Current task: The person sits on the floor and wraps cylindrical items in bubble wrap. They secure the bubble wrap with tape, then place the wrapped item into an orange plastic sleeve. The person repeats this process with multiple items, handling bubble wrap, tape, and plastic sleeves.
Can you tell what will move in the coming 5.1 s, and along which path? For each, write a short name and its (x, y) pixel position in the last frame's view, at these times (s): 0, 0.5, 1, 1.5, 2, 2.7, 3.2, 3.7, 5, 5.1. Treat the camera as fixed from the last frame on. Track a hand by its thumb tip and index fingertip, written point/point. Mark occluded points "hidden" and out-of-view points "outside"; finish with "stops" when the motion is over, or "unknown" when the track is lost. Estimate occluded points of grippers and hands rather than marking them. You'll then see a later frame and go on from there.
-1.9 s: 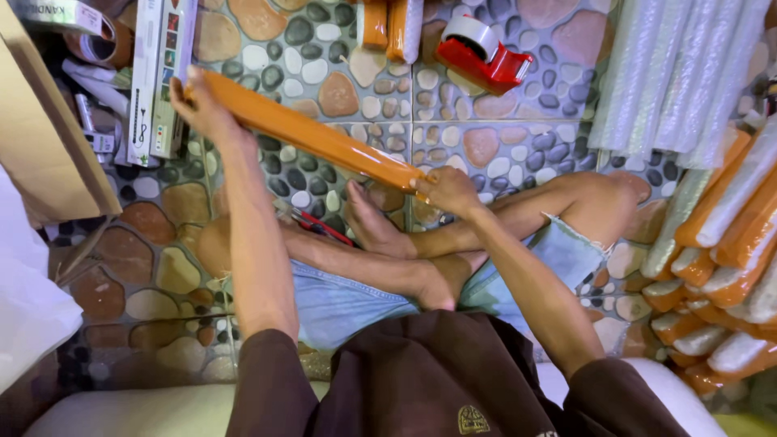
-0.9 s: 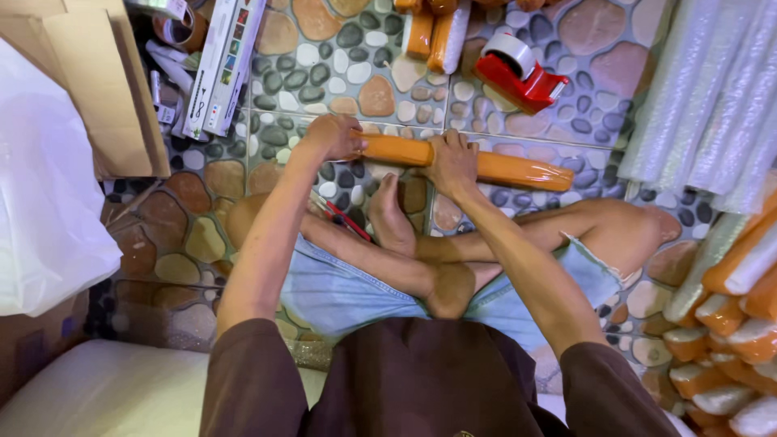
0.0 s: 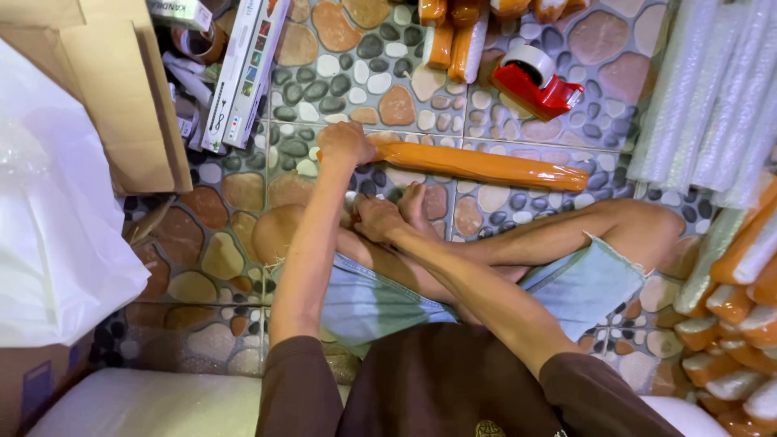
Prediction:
long orange-taped package: (482, 166) (482, 166) (482, 166) (471, 165) (502, 156) hidden hidden hidden hidden hidden
bubble-wrapped long box: (662, 91) (662, 91) (662, 91) (662, 91) (662, 91) (672, 86) (544, 85) (480, 155) (488, 182) (486, 186)
thin orange tape roll: (325, 153) (345, 158) (307, 156) (357, 136) (329, 156) (335, 158) stops
red utility knife: (358, 217) (412, 211) (359, 185) (372, 221) stops
left hand: (376, 143)/(353, 136) (356, 139)/(348, 135) (339, 129)/(336, 133) (390, 135)/(374, 120) (341, 152)/(324, 145) (356, 158)/(349, 148) (415, 132)/(404, 115) (534, 169)/(472, 124) (490, 172)/(507, 169) (485, 181)/(506, 182)
right hand: (352, 227)/(357, 212) (399, 204)/(395, 191) (352, 194)/(359, 169) (540, 199)/(550, 160) (587, 211)/(608, 177) (644, 80)/(687, 80) (545, 169)/(552, 144) (485, 204)/(509, 162) (546, 136)/(552, 122) (566, 99)/(587, 72)

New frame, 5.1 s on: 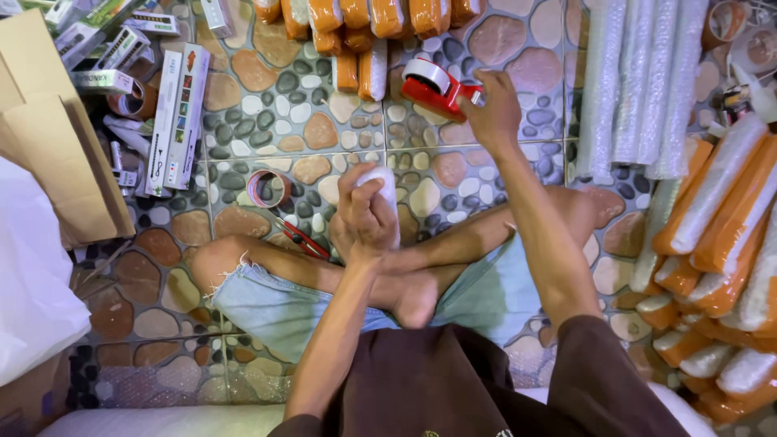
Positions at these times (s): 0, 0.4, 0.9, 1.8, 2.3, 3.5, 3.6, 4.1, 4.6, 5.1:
bubble-wrapped long box: (379, 192) (383, 199) (381, 196) (397, 192) (404, 191) (412, 202) (400, 213) (393, 199) (398, 203) (373, 214)
red tape dispenser: (439, 92) (436, 116) (432, 129) stops
left hand: (365, 188)/(379, 185) (403, 202)/(392, 192) (395, 195)/(386, 193) (415, 190)/(405, 195) (422, 201)/(388, 200) (350, 215)/(340, 176) (394, 227)/(384, 189) (378, 199)/(375, 184) (390, 195)/(393, 157) (348, 194)/(365, 183)
right hand: (460, 99)/(474, 71) (439, 155)/(457, 136) (459, 167)/(462, 166) (388, 183)/(413, 192) (399, 184)/(427, 191) (404, 238)/(398, 213) (379, 249)/(402, 201) (399, 214)/(420, 205) (408, 201)/(406, 205) (432, 161)/(430, 150)

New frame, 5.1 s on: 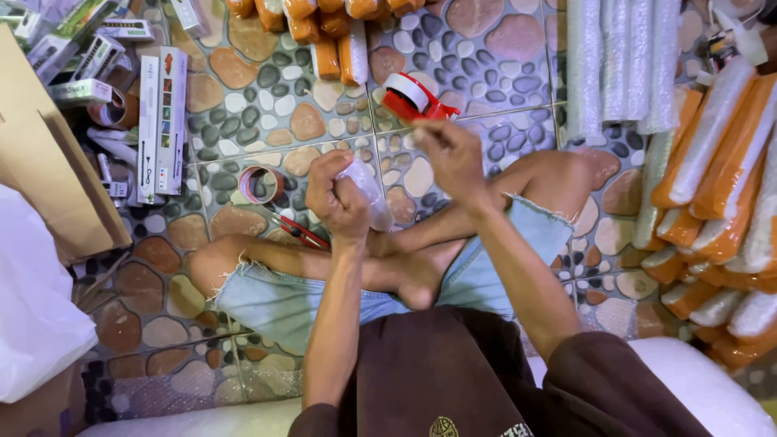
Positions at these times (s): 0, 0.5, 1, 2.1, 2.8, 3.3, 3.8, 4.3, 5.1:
bubble-wrapped long box: (364, 192) (411, 201) (380, 170) (363, 175) (381, 196) (333, 176) (385, 148) stops
thin orange tape roll: (261, 185) (261, 185) (261, 185) (261, 185) (261, 185) (261, 185) (261, 185) (256, 183) (358, 241)
red tape dispenser: (418, 102) (418, 102) (418, 102) (418, 102) (418, 102) (420, 104) (471, 52) stops
left hand: (336, 173)/(352, 159) (411, 210)/(422, 182) (397, 178)/(388, 175) (384, 178)/(361, 173) (393, 211)/(374, 162) (266, 167)/(232, 157) (318, 145)/(302, 143) (278, 192)/(273, 189) (373, 260)/(373, 266)
right hand: (418, 134)/(414, 122) (447, 120)/(448, 122) (435, 132)/(447, 138) (395, 176)/(410, 177) (379, 187)/(392, 173) (431, 144)/(461, 105) (468, 88)/(501, 56) (441, 165)/(441, 150) (391, 246)/(399, 192)

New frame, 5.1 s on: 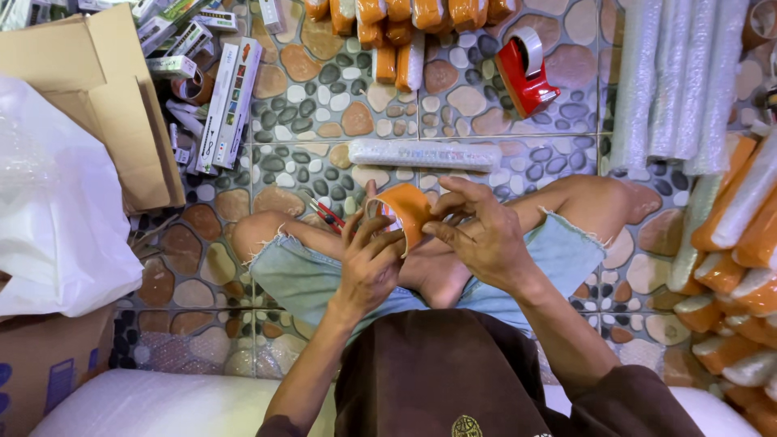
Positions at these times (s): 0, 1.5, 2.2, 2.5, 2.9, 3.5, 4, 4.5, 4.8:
thin orange tape roll: (398, 217) (365, 218) (390, 206) (310, 167) (265, 157) (307, 166) stops
orange tape strip with white end: hidden hidden hidden (415, 164) (493, 150) (478, 172) (404, 235) (355, 225) (337, 204)
left hand: (406, 243)/(405, 249) (373, 243)/(374, 244) (399, 230)/(391, 230) (337, 176)/(320, 165) (282, 142)/(271, 143) (445, 178)/(443, 171) (399, 186)/(403, 181) (362, 183)/(352, 178) (336, 201)/(315, 177)
right hand: (427, 228)/(443, 177) (413, 266)/(413, 262) (417, 204)/(421, 188) (522, 150)/(522, 152) (563, 126)/(571, 135) (546, 144)/(552, 149) (405, 194)/(408, 187) (362, 195)/(367, 179) (332, 210)/(336, 199)

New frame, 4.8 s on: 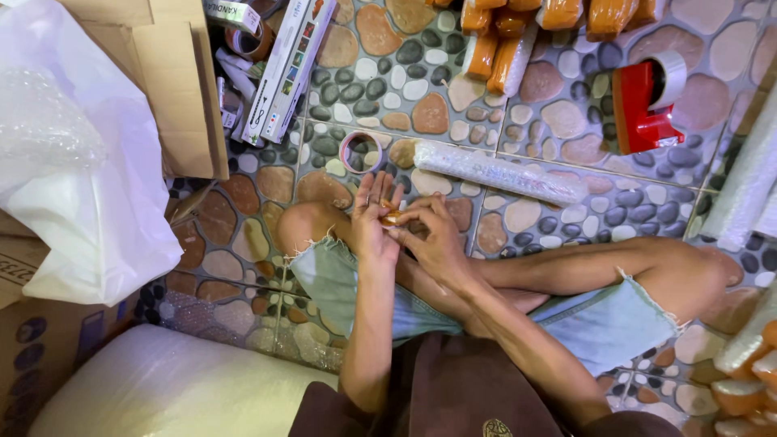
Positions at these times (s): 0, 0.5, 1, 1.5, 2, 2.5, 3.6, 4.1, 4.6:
thin orange tape roll: (362, 153) (362, 153) (362, 153) (362, 153) (373, 153) (363, 73) stops
full orange tape roll: (249, 39) (249, 39) (249, 39) (249, 39) (249, 39) (253, 75) (502, 304) (474, 351) (484, 294)
orange tape strip with white end: (393, 217) (418, 200) (413, 239) (383, 208) (370, 152) (364, 72) stops
long white box with black print: (276, 70) (276, 70) (276, 70) (276, 70) (279, 54) (280, 75) stops
left hand: (392, 211)/(374, 178) (409, 219)/(410, 188) (388, 221)/(367, 176) (331, 183)/(337, 158) (278, 84)/(267, 67) (249, 92)/(255, 94) (488, 318)/(477, 310) (442, 281)/(455, 293) (495, 324)/(471, 321)
right hand: (392, 231)/(398, 218) (397, 227)/(399, 207) (387, 253)/(418, 202) (385, 215)/(377, 185) (347, 190)/(351, 166) (352, 118)/(350, 108) (496, 316)/(545, 269) (492, 349)/(481, 340) (499, 310)/(533, 279)

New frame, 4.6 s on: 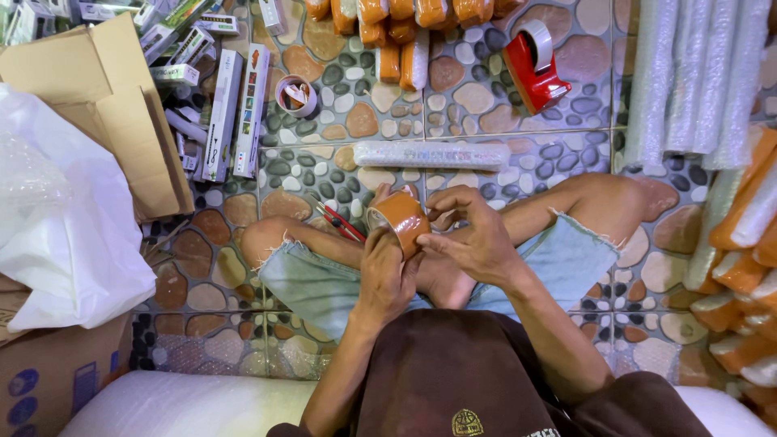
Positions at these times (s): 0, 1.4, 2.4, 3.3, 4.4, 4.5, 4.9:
bubble-wrapped long box: (431, 155) (431, 155) (431, 155) (432, 162) (432, 125) (422, 130) (364, 113)
full orange tape roll: (399, 223) (396, 222) (389, 199) (324, 163) (441, 172) (437, 171) (413, 144)
left hand: (423, 254)/(406, 260) (422, 249)/(410, 259) (405, 219)/(401, 198) (352, 155)/(351, 148) (423, 153)/(436, 130) (396, 143)/(381, 115) (298, 71)/(333, 77)
right hand: (422, 240)/(442, 205) (432, 230)/(457, 197) (441, 195)/(441, 194) (522, 158)/(538, 148) (431, 163)/(443, 166) (428, 160)/(433, 149) (405, 156)/(427, 152)

